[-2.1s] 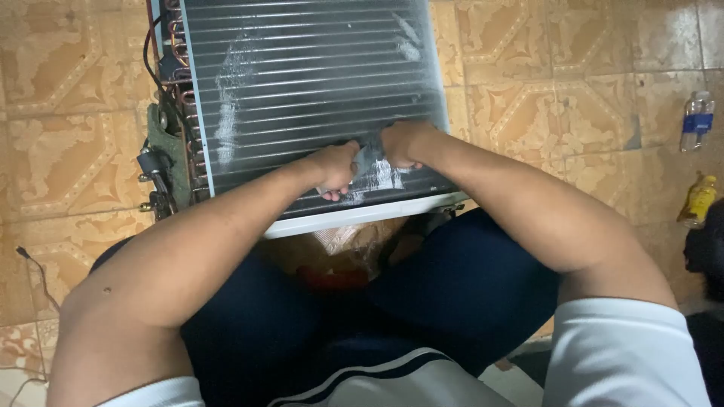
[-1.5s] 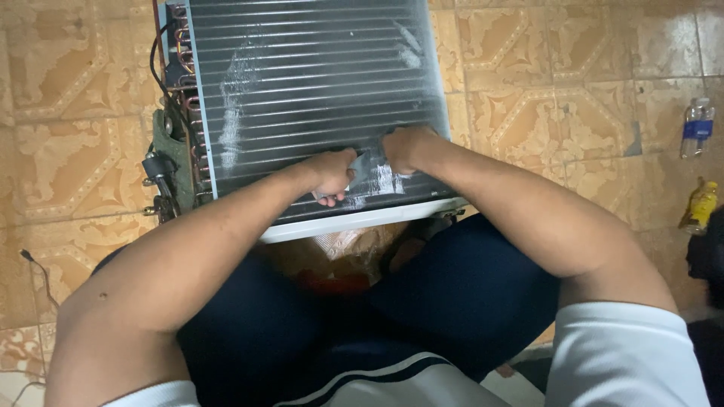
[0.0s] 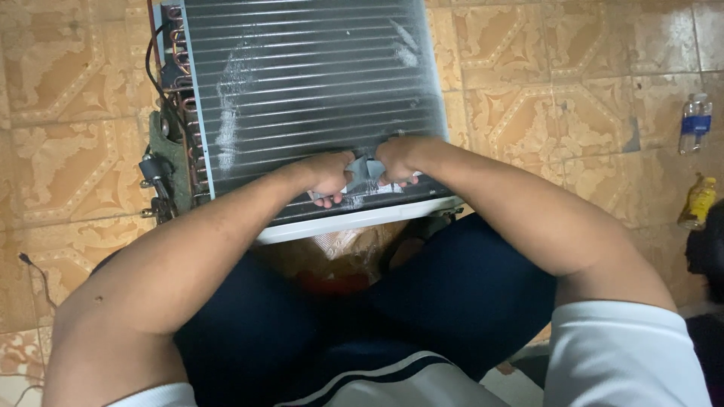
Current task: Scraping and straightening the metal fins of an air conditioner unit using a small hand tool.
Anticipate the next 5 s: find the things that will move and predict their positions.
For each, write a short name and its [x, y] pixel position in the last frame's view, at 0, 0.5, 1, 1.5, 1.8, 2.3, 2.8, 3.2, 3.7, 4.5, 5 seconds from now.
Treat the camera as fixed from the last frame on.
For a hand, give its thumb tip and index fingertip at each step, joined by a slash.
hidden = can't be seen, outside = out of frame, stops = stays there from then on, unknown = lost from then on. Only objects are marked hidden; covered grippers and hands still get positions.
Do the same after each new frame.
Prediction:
flat grey scraper strip with white label: [396, 171] [397, 173] [399, 173] [400, 168] [401, 166] [402, 169] [401, 172] [398, 174] [403, 158] [404, 170] [405, 169]
right hand: [385, 184]/[397, 182] [386, 186]/[402, 190] [381, 184]/[387, 175] [380, 178]/[404, 185] [378, 177]/[401, 185] [374, 179]/[390, 175] [374, 179]/[389, 177] [373, 179]/[388, 181] [376, 167]/[386, 154] [376, 178]/[387, 171] [376, 174]/[384, 164]

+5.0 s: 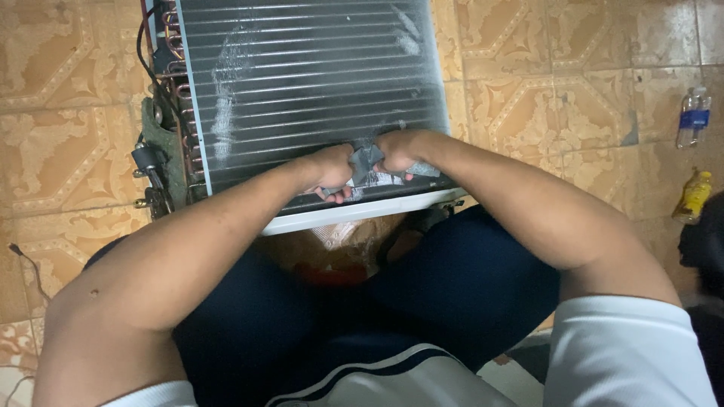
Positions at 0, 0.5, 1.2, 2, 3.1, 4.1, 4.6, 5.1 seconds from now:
flat grey scraper strip: [345, 175] [344, 176] [345, 178] [345, 178] [345, 177] [343, 177] [341, 178] [321, 172]
flat grey scraper strip with white label: [404, 162] [402, 165] [402, 165] [403, 165] [402, 163] [403, 157] [410, 151] [423, 137]
left hand: [350, 167]/[352, 159] [350, 169]/[351, 162] [353, 168]/[352, 156] [353, 168]/[351, 158] [351, 172]/[353, 167] [350, 167]/[348, 156] [349, 167]/[347, 157] [327, 165]/[327, 154]
right hand: [375, 166]/[383, 156] [373, 172]/[392, 174] [377, 170]/[385, 170] [377, 170]/[383, 160] [374, 169]/[386, 165] [386, 156]/[380, 146] [393, 154]/[388, 149] [412, 146]/[402, 129]

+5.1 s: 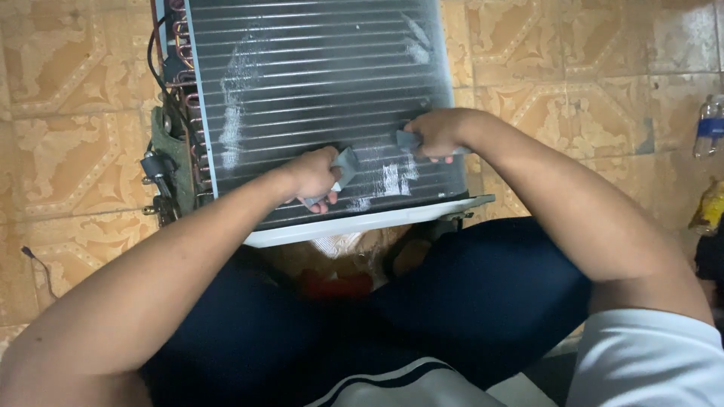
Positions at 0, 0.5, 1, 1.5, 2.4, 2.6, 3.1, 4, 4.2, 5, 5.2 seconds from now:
flat grey scraper strip: [330, 179] [309, 208] [310, 195] [307, 181] [370, 178] [367, 177] [369, 174] [357, 185] [353, 189] [360, 177] [360, 177]
flat grey scraper strip with white label: [432, 145] [422, 149] [412, 145] [420, 141] [443, 164] [446, 158] [446, 163] [426, 158] [422, 154] [415, 153] [414, 151]
left hand: [336, 171]/[336, 160] [321, 224]/[308, 207] [314, 214]/[305, 201] [313, 194]/[306, 189] [378, 181]/[379, 174] [376, 176]/[373, 173] [379, 175]/[371, 169] [373, 177]/[374, 165] [379, 181]/[373, 180] [368, 157]/[360, 155] [368, 156]/[359, 153]
right hand: [421, 153]/[411, 136] [421, 164]/[418, 154] [415, 148]/[413, 148] [419, 144]/[416, 138] [428, 169]/[423, 161] [435, 168]/[426, 153] [422, 166]/[421, 164] [402, 160]/[403, 165] [399, 152]/[402, 157] [390, 154]/[399, 159] [386, 157]/[397, 152]

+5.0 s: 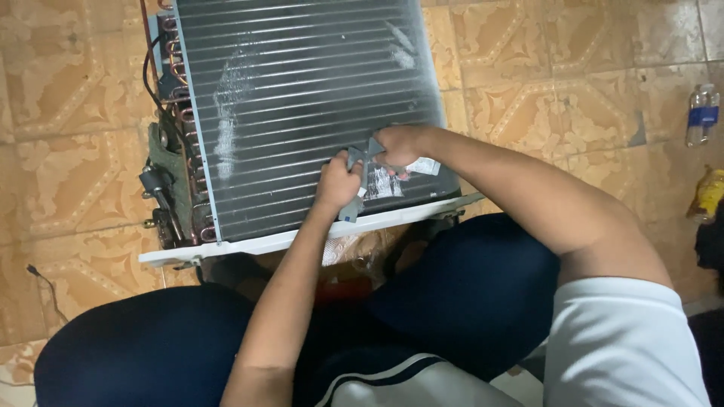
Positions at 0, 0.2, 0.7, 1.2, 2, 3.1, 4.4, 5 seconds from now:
left hand: [359, 165]/[353, 163] [359, 164]/[352, 161] [359, 163]/[349, 158] [359, 164]/[357, 168] [350, 170]/[349, 168] [347, 161]/[333, 155] [355, 164]/[343, 159] [353, 166]/[345, 159]
right hand: [379, 161]/[389, 165] [376, 164]/[387, 159] [376, 163]/[389, 174] [371, 164]/[380, 157] [376, 165]/[382, 157] [372, 154]/[375, 136] [372, 155]/[376, 148] [375, 156]/[378, 144]

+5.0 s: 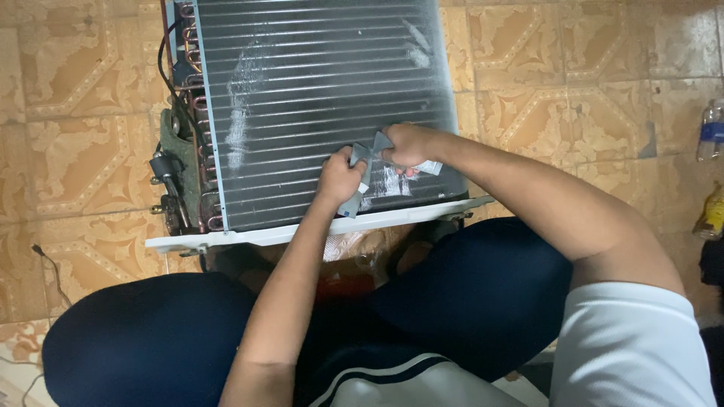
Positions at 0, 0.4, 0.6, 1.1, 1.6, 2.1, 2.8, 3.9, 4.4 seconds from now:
flat grey scraper strip with white label: [406, 157] [407, 159] [407, 159] [411, 151] [421, 159] [419, 160] [413, 154] [411, 160] [409, 165]
left hand: [365, 163]/[356, 156] [364, 165]/[356, 158] [364, 165]/[357, 157] [367, 161]/[362, 156] [371, 173]/[368, 175] [371, 173]/[368, 174] [366, 165]/[359, 162] [372, 169]/[364, 161] [372, 165]/[371, 163]
right hand: [387, 155]/[390, 142] [385, 158]/[390, 157] [386, 158]/[389, 155] [389, 147]/[389, 140] [400, 165]/[397, 151] [398, 165]/[396, 151] [392, 153]/[394, 137] [390, 159]/[396, 165] [390, 160]/[392, 154]

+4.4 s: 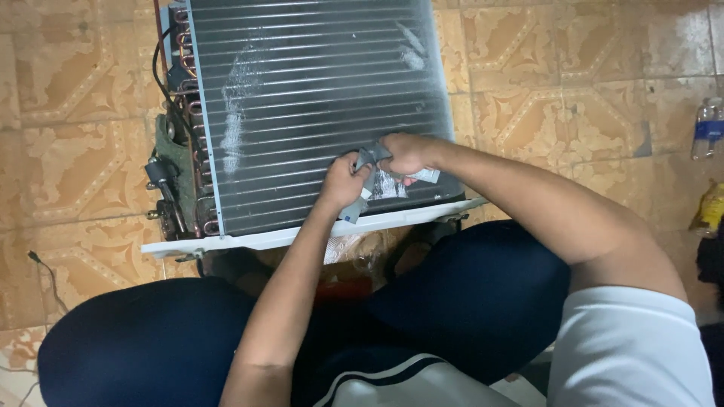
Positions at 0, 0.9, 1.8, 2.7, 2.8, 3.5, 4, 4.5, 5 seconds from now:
flat grey scraper strip: [359, 187] [351, 179] [350, 182] [353, 183] [353, 183] [357, 182] [351, 180] [350, 174] [352, 173]
flat grey scraper strip with white label: [405, 166] [412, 150] [404, 158] [405, 162] [403, 162] [402, 162] [410, 156] [414, 138] [418, 137]
left hand: [369, 166]/[367, 165] [362, 162]/[355, 160] [363, 164]/[355, 160] [362, 166]/[358, 161] [363, 167]/[357, 159] [362, 166]/[357, 159] [365, 166]/[357, 163] [360, 156]/[354, 151] [365, 157]/[355, 151]
right hand: [387, 161]/[388, 155] [391, 150]/[391, 141] [386, 156]/[385, 148] [385, 158]/[388, 157] [384, 159]/[387, 157] [381, 161]/[390, 168] [392, 159]/[400, 169] [396, 136]/[406, 137] [397, 138]/[412, 148]

